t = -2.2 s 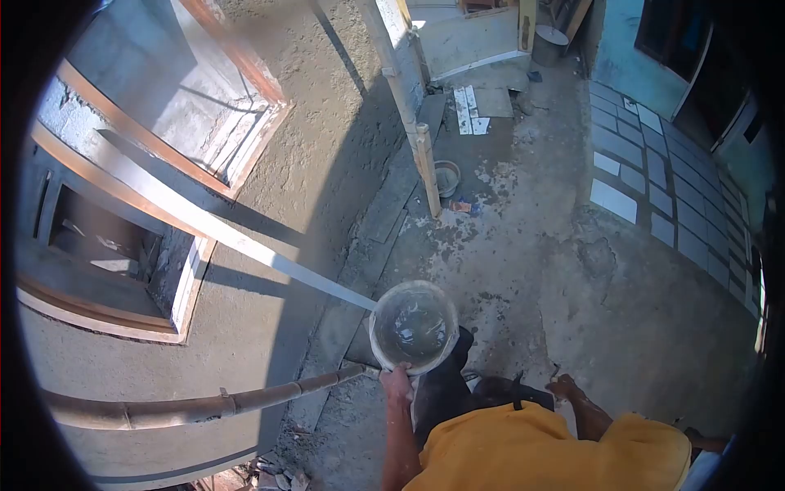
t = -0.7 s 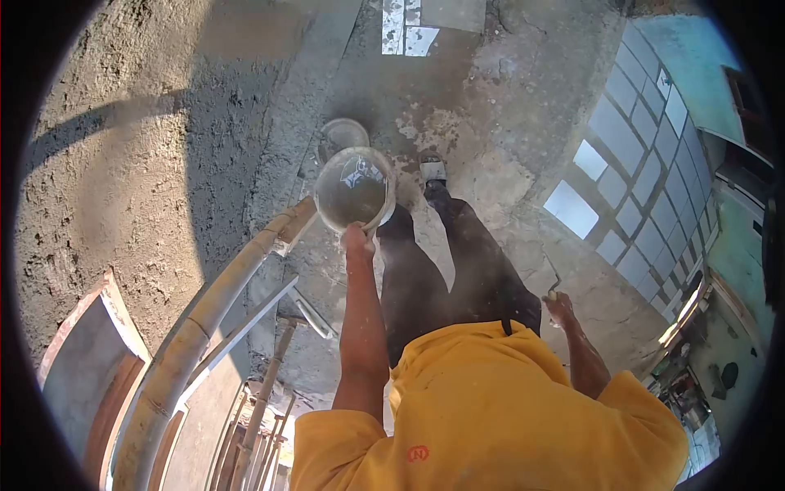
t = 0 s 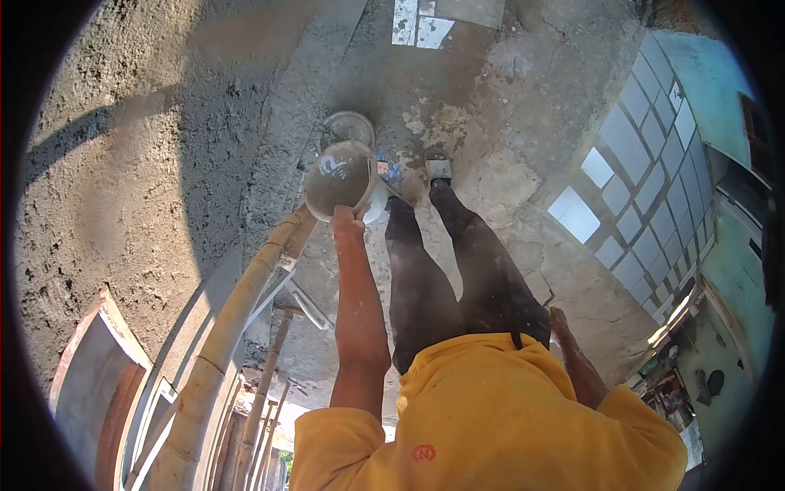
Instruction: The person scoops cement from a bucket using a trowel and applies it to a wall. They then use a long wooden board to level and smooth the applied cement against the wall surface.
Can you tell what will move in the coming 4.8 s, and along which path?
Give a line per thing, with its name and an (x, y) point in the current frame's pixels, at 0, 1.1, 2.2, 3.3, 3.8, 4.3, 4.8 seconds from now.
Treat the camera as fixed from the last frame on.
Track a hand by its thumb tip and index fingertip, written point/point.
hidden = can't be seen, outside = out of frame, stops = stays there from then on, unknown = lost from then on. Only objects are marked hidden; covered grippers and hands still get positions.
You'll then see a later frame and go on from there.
small bucket of water: (343, 183) (369, 198) (367, 219) stops
white bucket of cement: (348, 129) (348, 129) (348, 129) (351, 142) stops
wooden-handled trowel: (548, 292) (544, 135) (336, 126) (349, 129) (364, 156) (349, 149) (340, 147)
left hand: (346, 200)/(351, 203) (383, 225)/(381, 225) (387, 187)/(394, 184) (335, 158)/(344, 156) (338, 172)/(344, 170) stops
right hand: (540, 314)/(543, 315) (550, 162)/(562, 159) (341, 127)/(342, 117) (368, 130)/(365, 127) (365, 148)/(371, 142) (358, 147)/(358, 146) (353, 143)/(350, 142)

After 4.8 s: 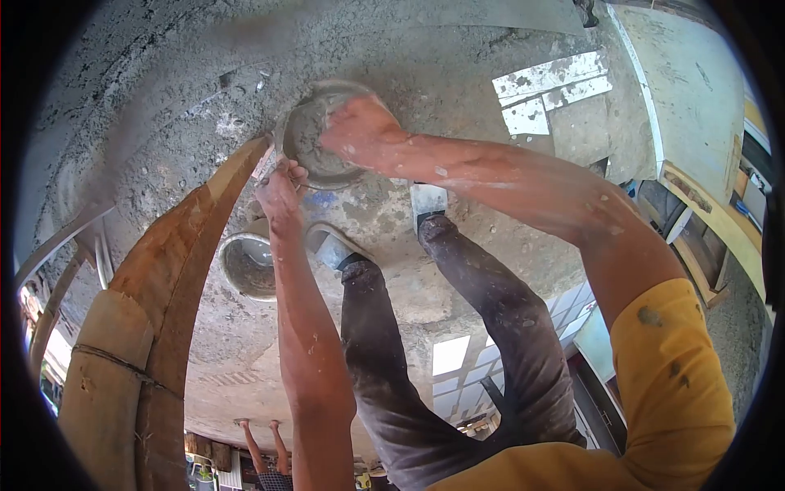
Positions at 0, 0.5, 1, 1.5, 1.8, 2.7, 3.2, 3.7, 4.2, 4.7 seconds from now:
white bucket of cement: (326, 133) (334, 138) (334, 141) (329, 142) (332, 142) (334, 142) (332, 138) (361, 162) (482, 319) (547, 489)
wooden-handled trowel: (325, 128) (368, 128) (351, 150) (321, 153) (322, 142) (344, 150) (351, 136) (407, 133) (551, 319) outside
left hand: (281, 158)/(293, 161) (281, 170)/(291, 172) (283, 173)/(294, 177) (289, 170)/(300, 175) (291, 169)/(303, 175) (292, 182)/(291, 187) (347, 173)/(343, 165) (367, 215)/(359, 205) (464, 402)/(455, 384) outside
right hand: (352, 145)/(348, 135) (373, 151)/(384, 152) (364, 167)/(372, 159) (347, 170)/(346, 169) (348, 152)/(343, 146) (352, 171)/(357, 171) (379, 168)/(385, 148) (435, 178)/(438, 163) (576, 357)/(578, 335) outside

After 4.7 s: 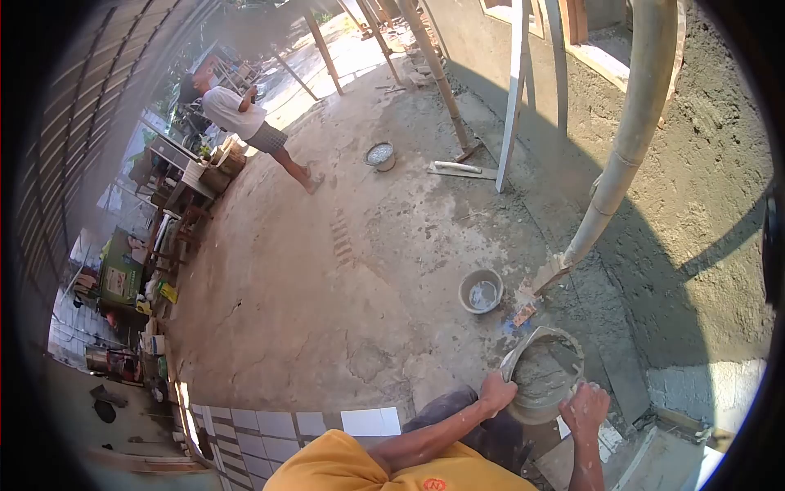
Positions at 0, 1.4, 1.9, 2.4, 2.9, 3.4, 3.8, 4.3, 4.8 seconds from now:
white bucket of cement: (543, 374) (522, 418) (595, 426) (607, 426) (563, 411) (528, 406) (558, 400) (570, 381) (542, 388)
wooden-handled trowel: (570, 372) (534, 450) (627, 430) (603, 442) (616, 394) (598, 358) (650, 340) (587, 386) (653, 281)
left hand: (510, 386)/(509, 379) (494, 435)/(482, 428) (569, 450)/(562, 439) (577, 445)/(578, 433) (541, 432)/(538, 422) (518, 427)/(512, 421) (545, 419)/(542, 414) (555, 402)/(552, 396) (531, 405)/(528, 400)
right hand: (558, 406)/(570, 399) (534, 477)/(550, 467) (625, 456)/(630, 451) (604, 458)/(610, 455) (616, 414)/(622, 414) (610, 362)/(609, 368) (659, 351)/(662, 354) (595, 398)/(599, 397) (651, 286)/(651, 294)

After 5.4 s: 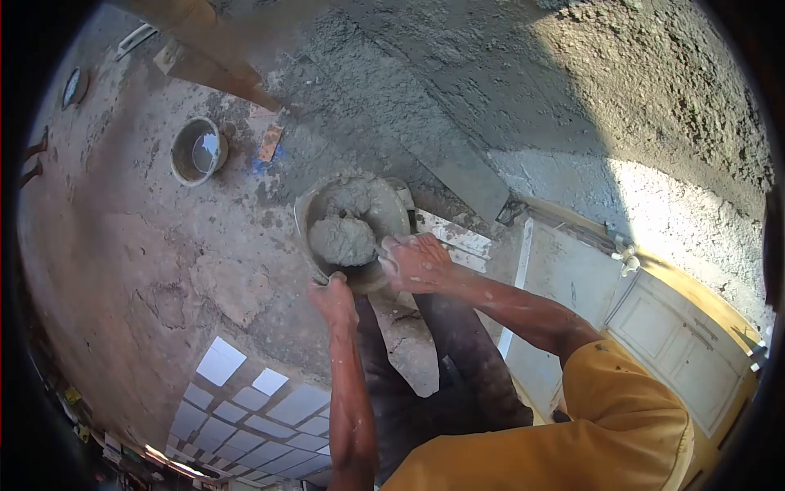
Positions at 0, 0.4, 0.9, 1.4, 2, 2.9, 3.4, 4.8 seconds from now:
white bucket of cement: (353, 231) (322, 255) (346, 275) (346, 281) (319, 249) (380, 233) (340, 245) (329, 245)
wooden-handled trowel: (361, 247) (436, 97) (382, 228) (372, 280) (383, 200) (394, 243) (492, 137) (519, 150)
left hand: (342, 276)/(333, 263) (314, 297)/(308, 286) (330, 316)/(323, 305) (321, 324)/(313, 302) (313, 284)/(304, 275) (360, 270)/(353, 254) (330, 275)/(325, 267) (316, 275)/(312, 267)
right hand: (391, 265)/(397, 252) (462, 103)/(466, 118) (420, 267)/(416, 253) (400, 305)/(409, 290) (411, 206)/(413, 208) (415, 265)/(421, 255) (493, 150)/(492, 157) (518, 166)/(516, 170)

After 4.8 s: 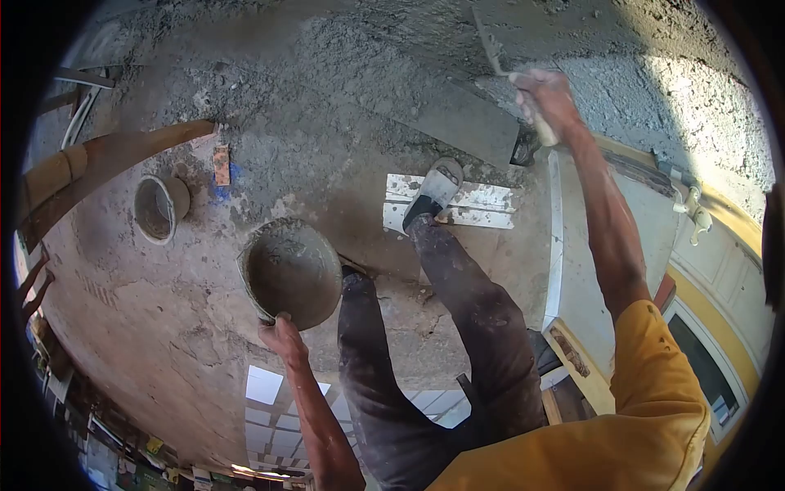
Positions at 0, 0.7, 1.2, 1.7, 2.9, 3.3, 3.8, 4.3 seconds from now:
white bucket of cement: (291, 274) (350, 279) (280, 313) (347, 329) (341, 368) (293, 397) (257, 354) (265, 294)
wooden-handled trowel: (500, 69) (381, 287) (559, 68) (380, 292) (367, 360) (352, 373) (297, 360) (268, 203)
left hand: (284, 315)/(280, 305) (327, 336)/(315, 314) (278, 354)/(271, 344) (329, 379)/(320, 358) (325, 414)/(310, 389) (294, 433)/(266, 402) (266, 404)/(247, 376) (270, 339)/(261, 327)
right hand: (505, 94)/(506, 100) (414, 318)/(423, 302) (571, 110)/(573, 132) (404, 330)/(407, 318) (403, 391)/(403, 380) (383, 399)/(380, 384) (328, 390)/(341, 375) (293, 234)/(310, 217)

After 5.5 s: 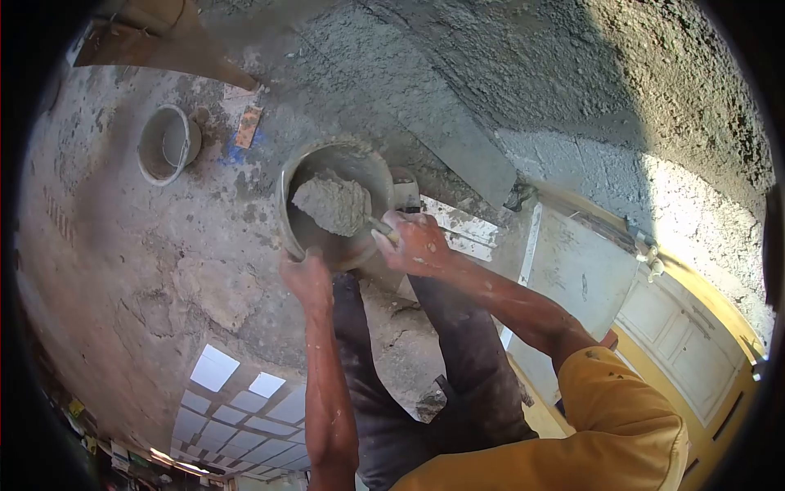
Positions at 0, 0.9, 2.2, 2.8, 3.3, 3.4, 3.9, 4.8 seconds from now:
white bucket of cement: (335, 204) (370, 218) (358, 225) (316, 236) (488, 249) (513, 273) (529, 363) (334, 413)
wooden-handled trowel: (350, 212) (402, 180) (447, 195) (514, 139) (482, 276) (547, 266) (528, 386) (700, 368)
left hand: (315, 250)/(307, 233) (347, 258)/(336, 237) (334, 267)/(326, 249) (304, 269)/(296, 260) (451, 304)/(444, 262) (477, 331)/(480, 277) (450, 434)/(449, 402) (315, 459)/(291, 436)
right hand: (382, 237)/(392, 226) (438, 216)/(436, 205) (457, 228)/(465, 221) (518, 155)/(518, 161) (499, 307)/(501, 301) (533, 321)/(538, 311) (535, 423)/(537, 394) (688, 399)/(688, 366)

